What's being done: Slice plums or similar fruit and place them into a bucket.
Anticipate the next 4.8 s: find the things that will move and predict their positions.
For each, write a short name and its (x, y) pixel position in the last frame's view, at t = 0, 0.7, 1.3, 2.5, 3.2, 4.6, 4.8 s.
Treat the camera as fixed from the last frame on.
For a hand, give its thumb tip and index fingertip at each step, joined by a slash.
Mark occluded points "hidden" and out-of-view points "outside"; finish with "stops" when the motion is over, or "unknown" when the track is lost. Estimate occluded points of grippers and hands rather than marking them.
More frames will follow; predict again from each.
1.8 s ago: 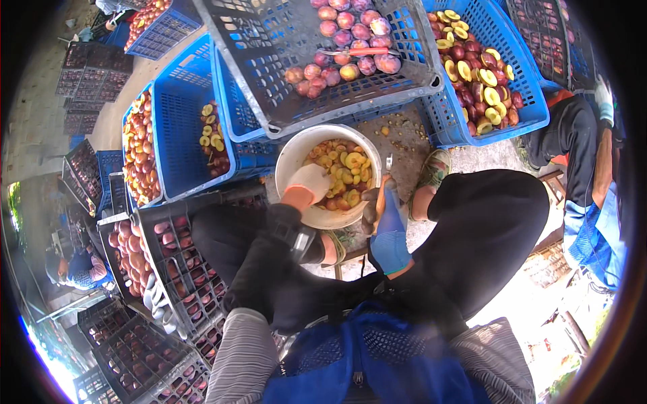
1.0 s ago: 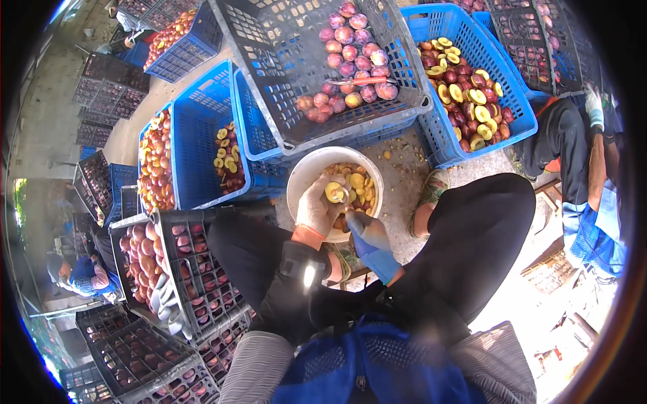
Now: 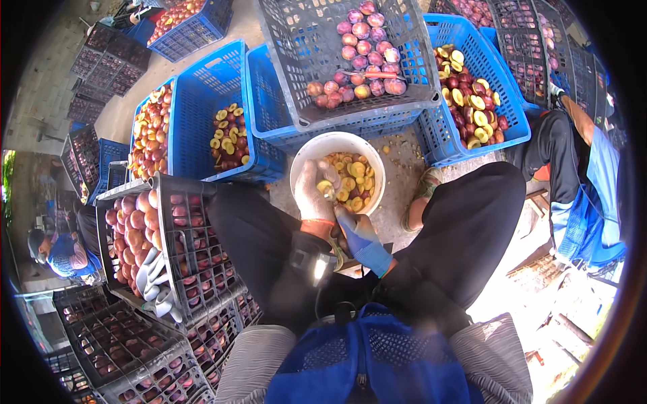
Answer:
wooden-handled pitting tool: (338, 211) (341, 210) (339, 218) (406, 178) (397, 178) (341, 210) (341, 211)
left hand: (312, 161)/(326, 169) (311, 162)/(326, 171) (332, 165)/(344, 176) (346, 178)/(337, 181) (360, 171)/(357, 173) (309, 162)/(326, 172) (309, 164)/(326, 178)
right hand: (341, 210)/(336, 228) (341, 210)/(343, 217) (341, 208)/(336, 230) (417, 174)/(397, 185) (406, 173)/(386, 188) (339, 208)/(339, 214) (336, 210)/(336, 215)

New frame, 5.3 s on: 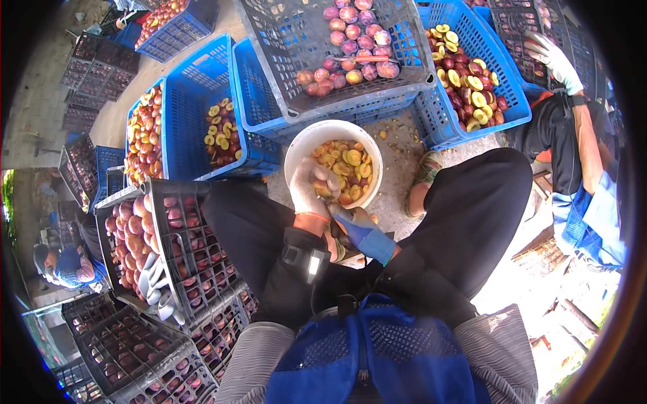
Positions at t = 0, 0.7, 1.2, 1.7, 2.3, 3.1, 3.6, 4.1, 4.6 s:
wooden-handled pitting tool: (335, 213) (341, 198) (375, 184) (362, 187) (344, 192) (338, 198) (339, 205) (337, 210) (334, 209)
plum half: (322, 188) (237, 156) hidden hidden hidden hidden hidden hidden hidden
plum half: hidden hidden hidden hidden (328, 170) (325, 179) (325, 186) (324, 191) (314, 179)
left hand: (305, 158)/(319, 174) (212, 142)/(237, 146) (352, 158)/(348, 153) (363, 153)/(357, 146) (347, 179)/(334, 158) (319, 160)/(326, 163) (310, 158)/(324, 170) (314, 163)/(328, 181) (290, 152)/(316, 167)
right hand: (333, 207)/(330, 215) (342, 188)/(337, 212) (384, 176)/(365, 195) (413, 158)/(394, 171) (344, 203)/(343, 193) (336, 198)/(344, 201) (336, 202)/(338, 210) (331, 212)/(331, 213) (341, 200)/(334, 227)

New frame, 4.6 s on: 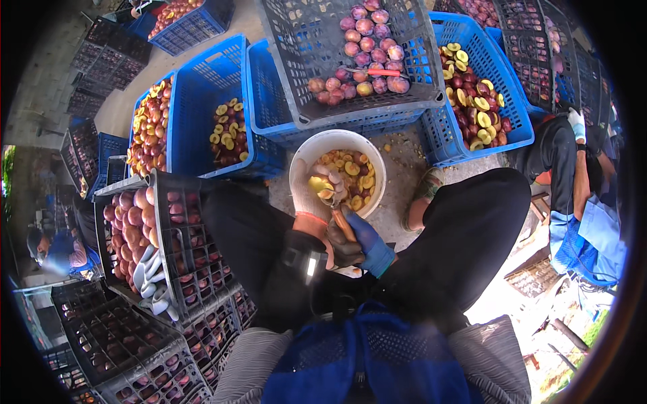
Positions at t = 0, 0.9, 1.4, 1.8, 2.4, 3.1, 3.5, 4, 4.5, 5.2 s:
wooden-handled pitting tool: (339, 217) (393, 182) (372, 184) (353, 204) (341, 208) (339, 212) (340, 214) (341, 222) (339, 222) (395, 185)
plum half: hidden hidden (353, 165) (338, 181) (327, 186) (326, 192) (328, 195) (332, 198) (329, 196) hidden
left hand: (299, 158)/(324, 175) (360, 159)/(350, 160) (357, 166)/(359, 157) (341, 186)/(349, 175) (318, 171)/(331, 169) (309, 169)/(327, 177) (312, 172)/(327, 182) (319, 171)/(331, 187) (322, 166)/(337, 186) (268, 138)/(260, 149)
right hand: (345, 208)/(337, 234) (404, 176)/(382, 194) (376, 185)/(363, 205) (360, 198)/(344, 216) (342, 212)/(341, 213) (335, 212)/(339, 214) (336, 214)/(335, 220) (340, 215)/(334, 228) (345, 214)/(337, 241) (406, 182)/(385, 194)

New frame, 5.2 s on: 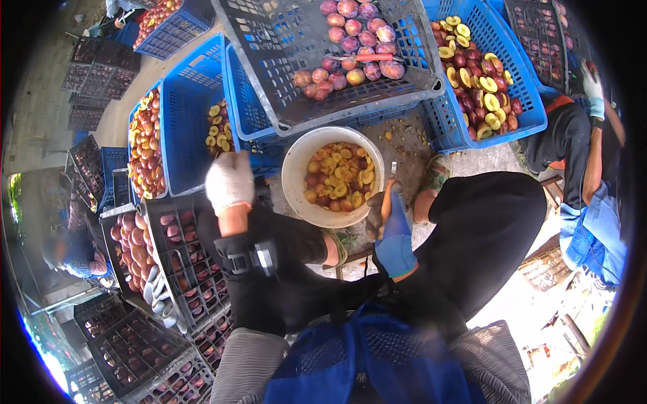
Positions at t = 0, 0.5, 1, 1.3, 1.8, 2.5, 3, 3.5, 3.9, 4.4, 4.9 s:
wooden-handled pitting tool: (388, 192) (392, 177) (373, 191) (344, 205) (328, 219) (329, 229) (340, 218) (381, 195) (388, 184) (379, 187) (337, 217)
plum half: hidden hidden (336, 156) (330, 182) (313, 200) (314, 210) (291, 191) hidden hidden hidden hidden
plum half: hidden hidden hidden hidden hidden hidden hidden hidden hidden (344, 157) (323, 197)
left hand: (248, 152)/(243, 162) (351, 167)/(340, 167) (332, 155)/(340, 149) (315, 171)/(331, 163) (304, 184)/(313, 187) (299, 183)/(314, 197) (266, 174)/(291, 182) (273, 152)/(266, 160) (349, 151)/(350, 146) (344, 153)/(350, 154) (320, 182)/(327, 175)
right hand: (400, 188)/(377, 203) (405, 175)/(380, 195) (384, 183)/(367, 206) (344, 210)/(342, 218) (328, 222)/(333, 225) (327, 227)/(329, 237) (348, 206)/(333, 228) (394, 189)/(371, 205) (398, 179)/(375, 198) (391, 181)/(367, 203) (337, 219)/(341, 223)

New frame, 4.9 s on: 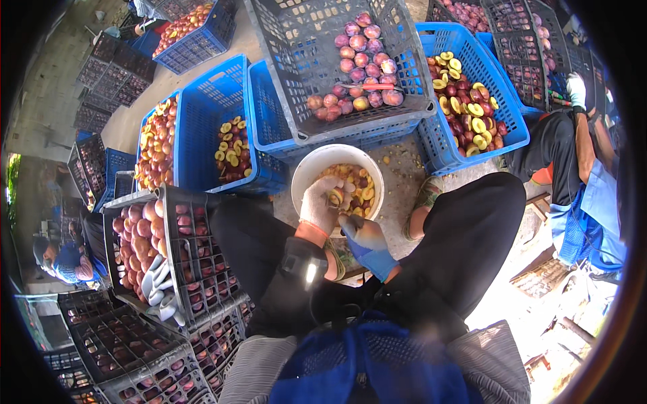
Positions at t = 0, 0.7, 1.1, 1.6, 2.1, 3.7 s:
left hand: (333, 182)/(339, 177) (323, 179)/(337, 186) (323, 183)/(333, 189) (319, 190)/(325, 190) (331, 190)/(339, 205) (246, 148)/(239, 151)
right hand: (345, 217)/(348, 224) (344, 217)/(350, 220) (342, 221)/(344, 226) (344, 228)/(348, 231) (336, 235)/(336, 234) (362, 205)/(351, 227)

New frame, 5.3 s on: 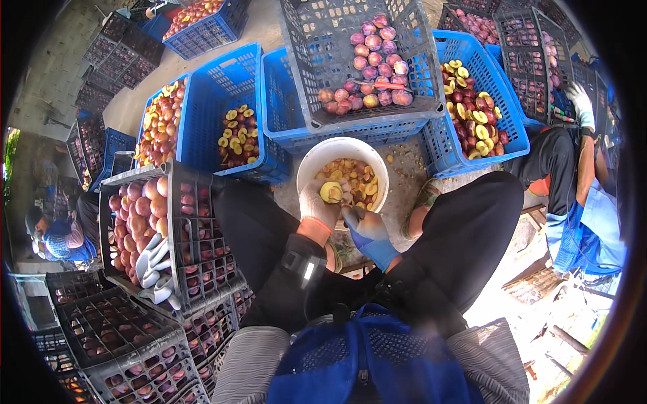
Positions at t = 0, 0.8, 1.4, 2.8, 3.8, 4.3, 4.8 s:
wooden-handled pitting tool: (345, 207) (342, 219) (354, 205) (402, 182) (345, 207) stops
plum half: (331, 192) (330, 200) (320, 182) hidden hidden hidden hidden
left hand: (323, 177)/(336, 174) (319, 175)/(329, 186) (297, 162)/(316, 171) (359, 174)/(351, 169) (325, 169)/(334, 176) (320, 164)/(334, 176) (326, 169)/(335, 182)
right hand: (344, 210)/(346, 211) (341, 216)/(339, 224) (356, 202)/(348, 223) (412, 179)/(392, 192) (344, 209)/(344, 212) (345, 209)/(348, 214) (343, 214)/(341, 220)

